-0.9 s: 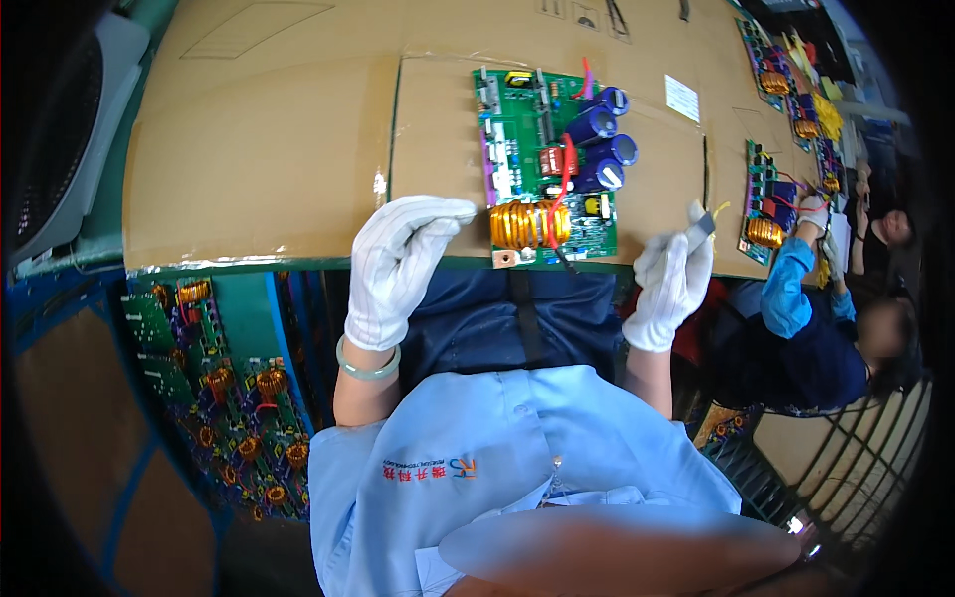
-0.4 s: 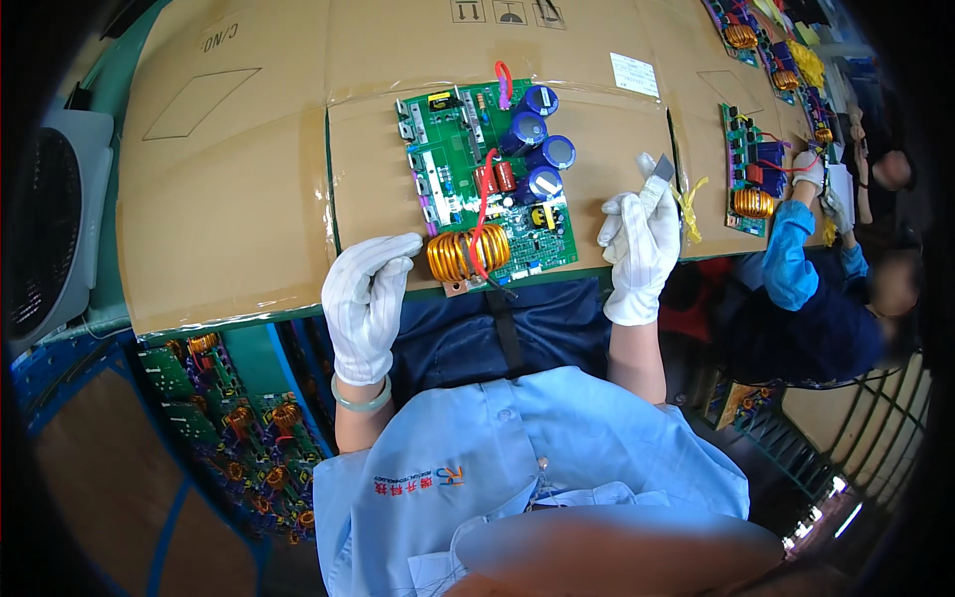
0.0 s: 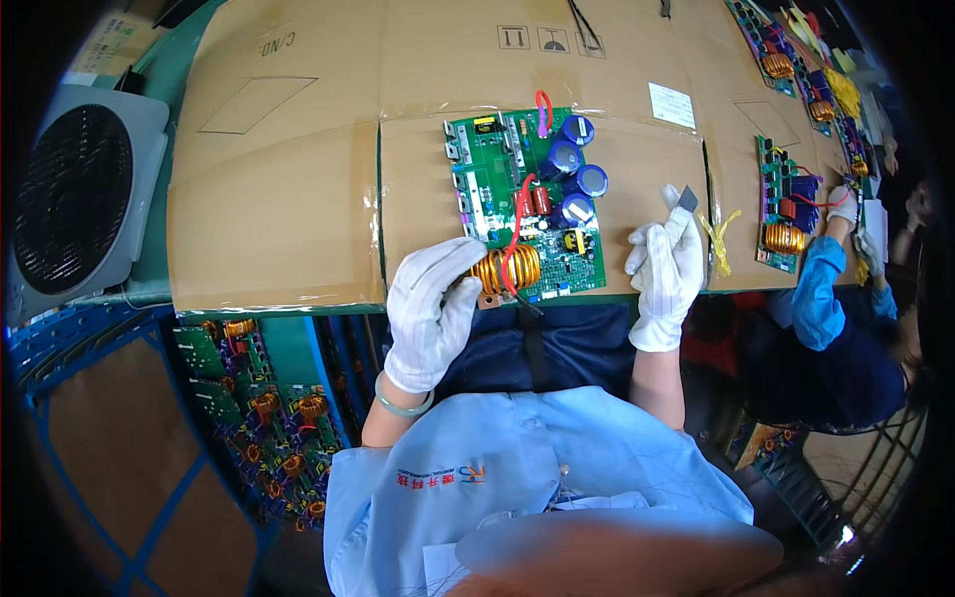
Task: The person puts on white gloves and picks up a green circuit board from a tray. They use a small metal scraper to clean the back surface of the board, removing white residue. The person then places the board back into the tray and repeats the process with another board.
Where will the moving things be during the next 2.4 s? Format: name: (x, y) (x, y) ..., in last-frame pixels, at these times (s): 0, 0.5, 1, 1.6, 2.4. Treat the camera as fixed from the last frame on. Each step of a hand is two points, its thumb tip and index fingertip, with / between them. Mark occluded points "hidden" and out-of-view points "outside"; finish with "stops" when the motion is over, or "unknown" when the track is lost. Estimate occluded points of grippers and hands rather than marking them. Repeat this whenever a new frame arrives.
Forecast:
green circuit board with copper coil and blue capacitors: (525, 206) (523, 210) (548, 240) stops
small metal scraper: (685, 203) (692, 231) hidden hidden hidden
left hand: (475, 276)/(470, 249) (560, 302)/(534, 255) (485, 273)/(439, 222) (541, 253)/(532, 152) (495, 243)/(511, 151)
right hand: (656, 227)/(667, 194) (664, 251)/(682, 213) (604, 326)/(644, 239) (601, 291)/(630, 211) (614, 272)/(637, 190)

